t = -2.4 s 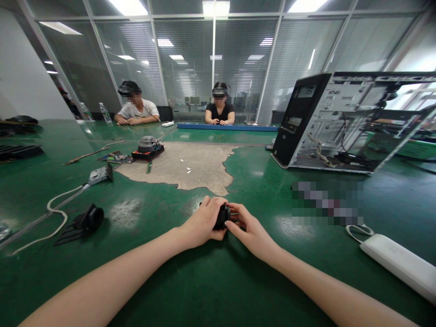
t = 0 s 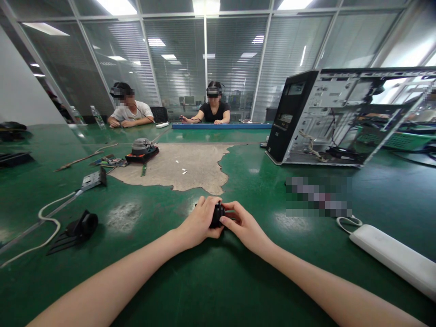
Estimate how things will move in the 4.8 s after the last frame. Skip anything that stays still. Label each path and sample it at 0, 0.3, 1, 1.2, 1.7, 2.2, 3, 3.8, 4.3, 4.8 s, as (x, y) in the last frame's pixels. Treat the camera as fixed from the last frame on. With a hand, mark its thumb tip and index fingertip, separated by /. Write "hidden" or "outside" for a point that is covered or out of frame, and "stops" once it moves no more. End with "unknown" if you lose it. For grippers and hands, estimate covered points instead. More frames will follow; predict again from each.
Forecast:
black plastic lens housing: (217, 215) (216, 215) (216, 214) (216, 214) (216, 215) (215, 214) (216, 213) (213, 227) (211, 233) (211, 231)
left hand: (217, 225)/(223, 203) (218, 225)/(223, 204) (216, 224)/(222, 202) (217, 225)/(223, 203) (215, 226)/(224, 205) (217, 226)/(223, 204) (220, 226)/(224, 204) (216, 241)/(220, 213) (215, 246)/(219, 218) (211, 246)/(220, 213)
right hand: (221, 219)/(221, 209) (223, 217)/(223, 211) (221, 217)/(220, 208) (221, 216)/(219, 208) (220, 219)/(221, 212) (221, 217)/(220, 208) (221, 217)/(219, 209) (220, 239)/(218, 222) stops

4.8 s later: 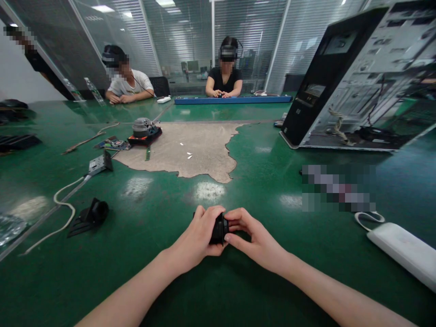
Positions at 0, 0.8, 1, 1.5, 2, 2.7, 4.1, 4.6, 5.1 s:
left hand: (218, 241)/(229, 211) (220, 240)/(228, 208) (222, 243)/(229, 215) (225, 242)/(229, 215) stops
right hand: (227, 238)/(225, 222) (229, 236)/(224, 214) (229, 243)/(226, 223) (228, 237)/(227, 222) (228, 240)/(227, 223) (230, 238)/(229, 222) (229, 233)/(227, 221) (229, 239)/(233, 226) (230, 241)/(233, 227)

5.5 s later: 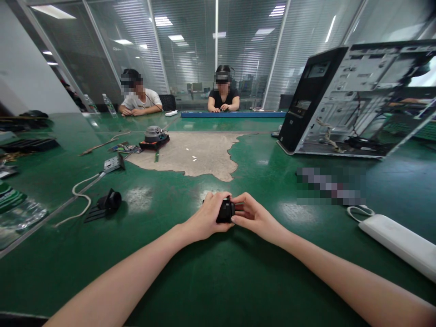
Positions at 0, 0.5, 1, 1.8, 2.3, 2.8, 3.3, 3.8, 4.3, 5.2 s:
right hand: (233, 218)/(233, 206) (232, 217)/(232, 205) (232, 217)/(232, 205) (231, 210)/(231, 202) stops

